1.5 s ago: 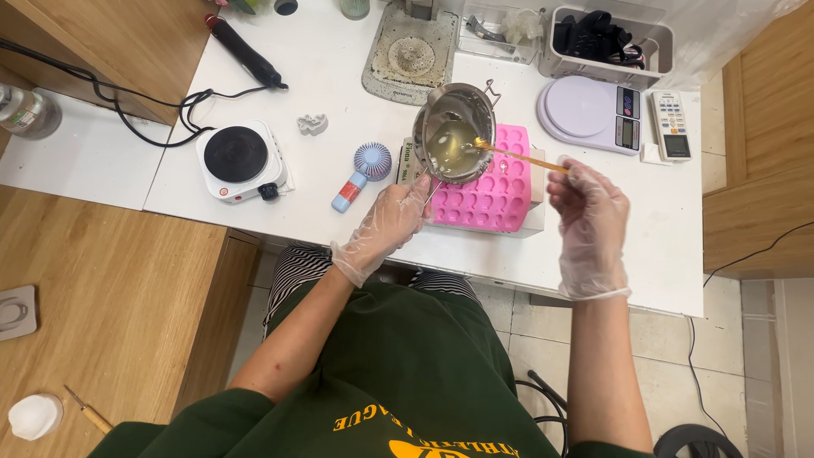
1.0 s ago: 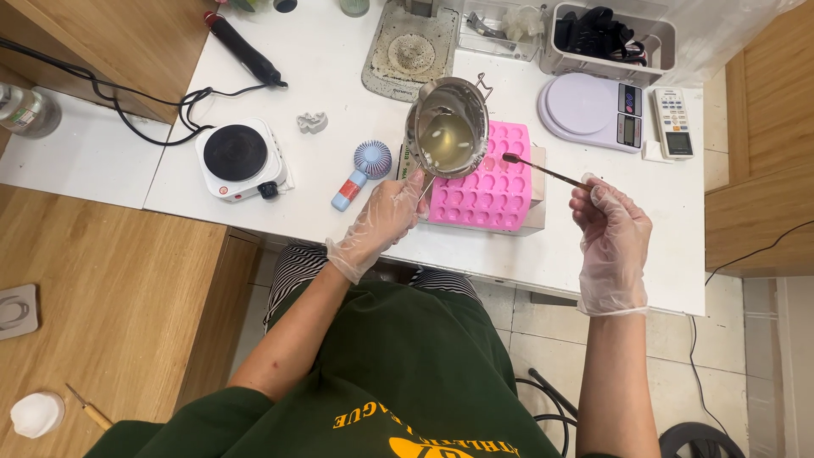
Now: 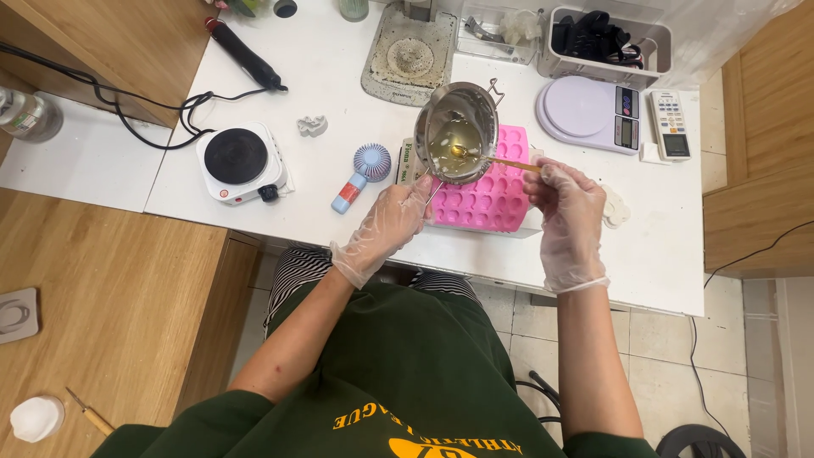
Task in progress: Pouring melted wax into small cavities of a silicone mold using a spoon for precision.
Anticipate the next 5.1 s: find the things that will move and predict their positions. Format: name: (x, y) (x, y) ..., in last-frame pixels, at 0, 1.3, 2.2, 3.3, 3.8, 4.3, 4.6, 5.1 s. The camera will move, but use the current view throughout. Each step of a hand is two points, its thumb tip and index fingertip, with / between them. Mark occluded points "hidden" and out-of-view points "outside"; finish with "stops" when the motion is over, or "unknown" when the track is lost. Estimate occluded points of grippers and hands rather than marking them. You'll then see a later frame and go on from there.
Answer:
small steel melting pot: (455, 134) (457, 133) (436, 125) (408, 128) (398, 130) (397, 129) (406, 132) (408, 133)
long gold spoon: (500, 160) (513, 159) (552, 176) (454, 149) (496, 155) (493, 157) (476, 146) (470, 153)
left hand: (428, 177)/(422, 220) (426, 174)/(422, 221) (407, 165)/(408, 211) (383, 169)/(386, 214) (374, 170)/(379, 216) (372, 170)/(379, 215) (380, 173)/(386, 218) (383, 174)/(388, 219)
right hand: (549, 169)/(539, 161) (562, 167)/(552, 159) (601, 193)/(590, 185) (499, 151)/(488, 146) (543, 164)/(532, 155) (540, 168)/(530, 158) (525, 155)/(514, 147) (519, 157)/(508, 152)

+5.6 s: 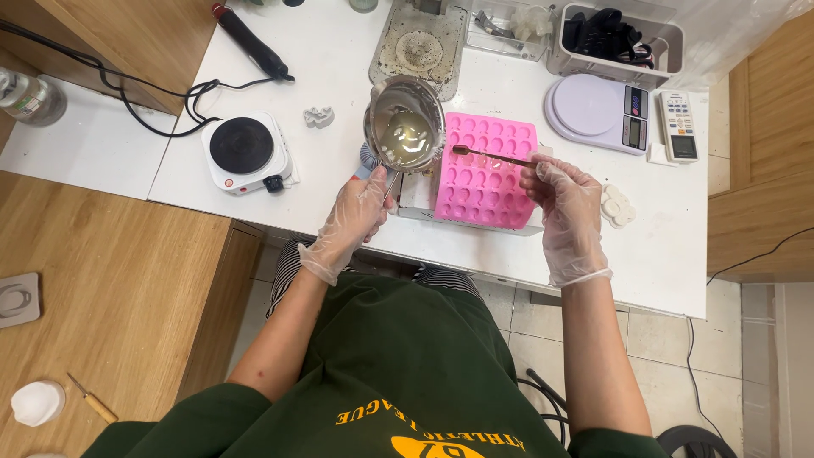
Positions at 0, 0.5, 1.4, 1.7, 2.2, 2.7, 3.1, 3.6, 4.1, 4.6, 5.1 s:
small steel melting pot: (406, 125) (412, 127) (408, 126) (409, 127) (425, 130) (409, 126) (405, 124) (417, 129) (411, 129) (408, 128) (417, 128)
long gold spoon: (497, 158) (482, 147) (499, 159) (499, 158) (464, 154) (497, 155) (497, 158) (469, 151) (491, 151) (495, 164) (474, 152)
left hand: (381, 164)/(385, 210) (388, 166)/(391, 209) (385, 166)/(387, 210) (386, 166)/(387, 209) (398, 173)/(399, 217) (385, 167)/(388, 212) (382, 165)/(387, 212) (392, 171)/(394, 215) (387, 169)/(390, 215) (384, 167)/(387, 214) (392, 169)/(394, 216)
right hand: (544, 167)/(534, 159) (530, 157)/(519, 148) (543, 170)/(533, 161) (544, 170)/(534, 161) (508, 158)/(498, 151) (543, 166)/(533, 157) (543, 168)/(533, 160) (512, 156)/(502, 149) (540, 162)/(530, 153) (543, 173)/(532, 165) (521, 158)/(510, 151)

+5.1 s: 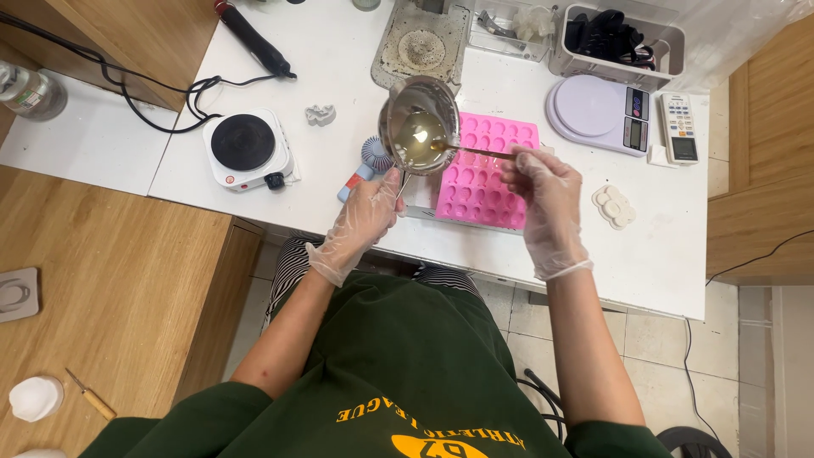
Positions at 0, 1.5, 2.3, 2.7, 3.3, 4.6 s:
small steel melting pot: (420, 126) (413, 124) (437, 127) (438, 126) (481, 113) (489, 119)
long gold spoon: (477, 151) (487, 144) (515, 145) (576, 178) (570, 158) (573, 176)
left hand: (395, 167)/(395, 214) (389, 166)/(392, 212) (404, 167)/(407, 216) (405, 166)/(408, 213) (445, 148)/(436, 197) (456, 152)/(441, 200)
right hand: (523, 157)/(513, 150) (537, 154)/(527, 147) (572, 155)/(559, 149) (629, 194)/(617, 185) (625, 178)/(615, 167) (621, 194)/(611, 183)

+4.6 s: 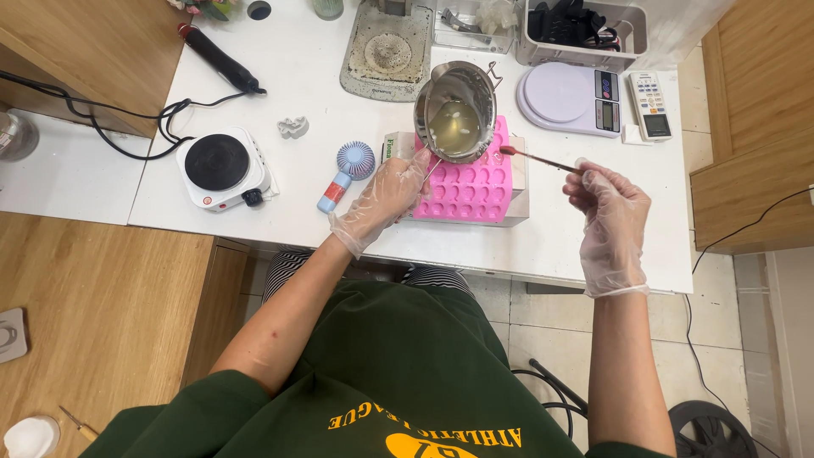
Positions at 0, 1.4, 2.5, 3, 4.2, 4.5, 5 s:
long gold spoon: (544, 160) (542, 163) (523, 142) (548, 160) (521, 145) (546, 156) (543, 162)
right hand: (592, 173)/(581, 164) (589, 177)/(580, 168) (578, 150)/(566, 142) (596, 171)/(586, 163) (576, 155)/(565, 147) (597, 168)/(586, 160) (594, 174)/(584, 165)

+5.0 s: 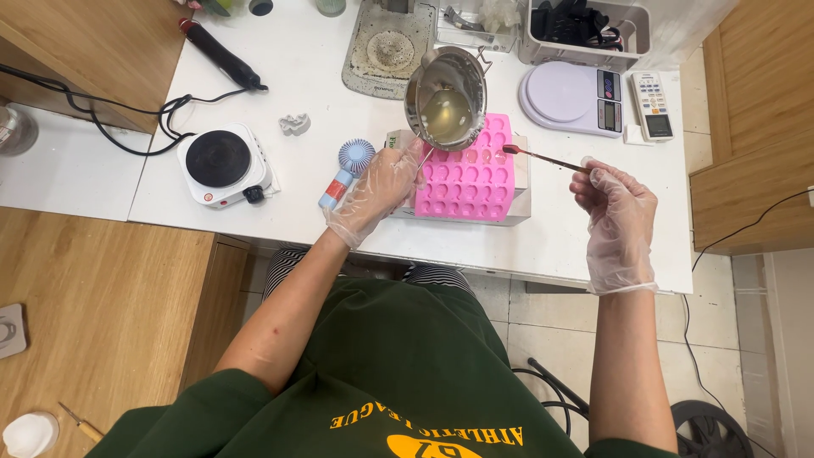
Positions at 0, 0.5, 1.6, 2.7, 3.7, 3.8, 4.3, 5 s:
small steel melting pot: (446, 100) (458, 104) (432, 97) (444, 100) (442, 99) (447, 101) (436, 101) (430, 96)
long gold spoon: (548, 159) (503, 138) (533, 140) (520, 126) (507, 131) (496, 136) (522, 132) (535, 139)
right hand: (599, 171)/(589, 163) (552, 142)/(541, 136) (579, 151)/(570, 144) (572, 139)/(562, 131) (558, 139)/(549, 132) (542, 139)/(532, 132) (570, 148)/(561, 139) (577, 152)/(569, 143)

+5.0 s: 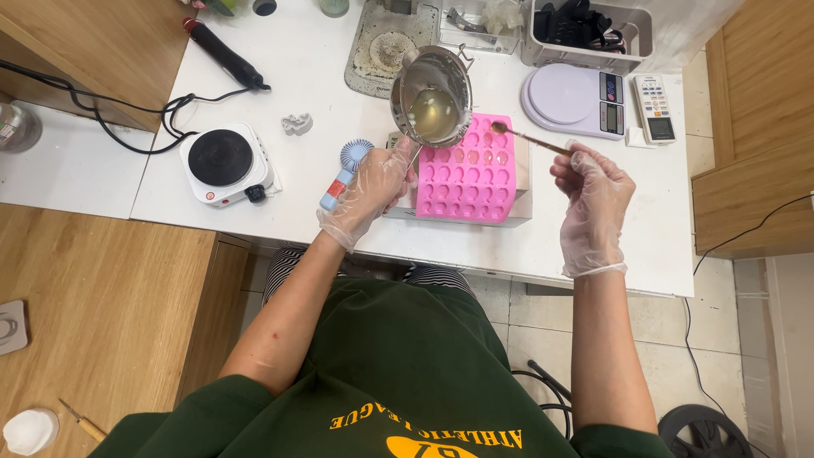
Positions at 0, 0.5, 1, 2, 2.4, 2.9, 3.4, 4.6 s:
long gold spoon: (535, 141) (485, 135) (532, 142) (479, 136) (526, 134) (530, 142) (483, 134) (513, 129)
right hand: (577, 155)/(569, 146) (533, 140)/(522, 134) (573, 154)/(565, 145) (526, 140)/(517, 133) (573, 148)/(565, 139) (574, 157)/(566, 147) (528, 140)/(518, 133) (560, 143)/(553, 135)

